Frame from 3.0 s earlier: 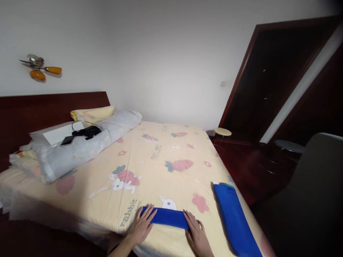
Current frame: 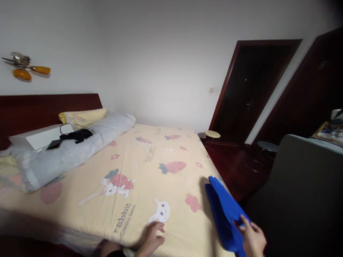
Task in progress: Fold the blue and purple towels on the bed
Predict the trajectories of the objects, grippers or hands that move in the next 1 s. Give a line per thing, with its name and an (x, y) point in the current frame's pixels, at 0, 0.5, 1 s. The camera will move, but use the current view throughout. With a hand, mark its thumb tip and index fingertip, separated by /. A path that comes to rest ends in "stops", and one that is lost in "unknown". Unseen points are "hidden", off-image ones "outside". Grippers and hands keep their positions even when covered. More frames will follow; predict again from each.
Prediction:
folded blue towel: (229, 207) (231, 215) (231, 215)
right hand: (241, 213)/(249, 221) (242, 235)/(246, 241) (217, 225)/(228, 217)

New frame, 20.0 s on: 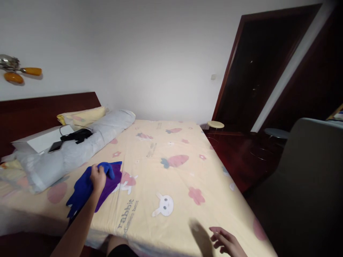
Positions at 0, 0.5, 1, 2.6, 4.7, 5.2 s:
blue towel with white tag: (92, 182) (160, 203) (174, 210) (186, 220) (180, 205) (179, 206)
left hand: (101, 166)/(102, 164) (186, 207)/(191, 203) (157, 222)/(158, 207) (132, 228)/(137, 219) (131, 203)/(130, 195) (121, 211)/(123, 206)
right hand: (212, 230)/(208, 230) (179, 203)/(178, 201) (210, 212)/(218, 208) (258, 229)/(256, 228) (232, 220)/(233, 212) unknown

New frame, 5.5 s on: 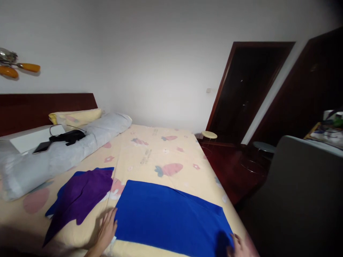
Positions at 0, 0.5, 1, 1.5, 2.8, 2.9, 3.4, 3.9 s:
blue towel with white tag: (170, 218) (169, 215) (170, 216) (168, 214) (170, 209) (170, 207) stops
left hand: (115, 220)/(119, 207) (152, 221)/(152, 208) (113, 225)/(116, 212) (112, 226)/(117, 212) (158, 206)/(158, 193) (152, 205)/(152, 193) (130, 202)/(130, 193) (162, 205)/(164, 192)

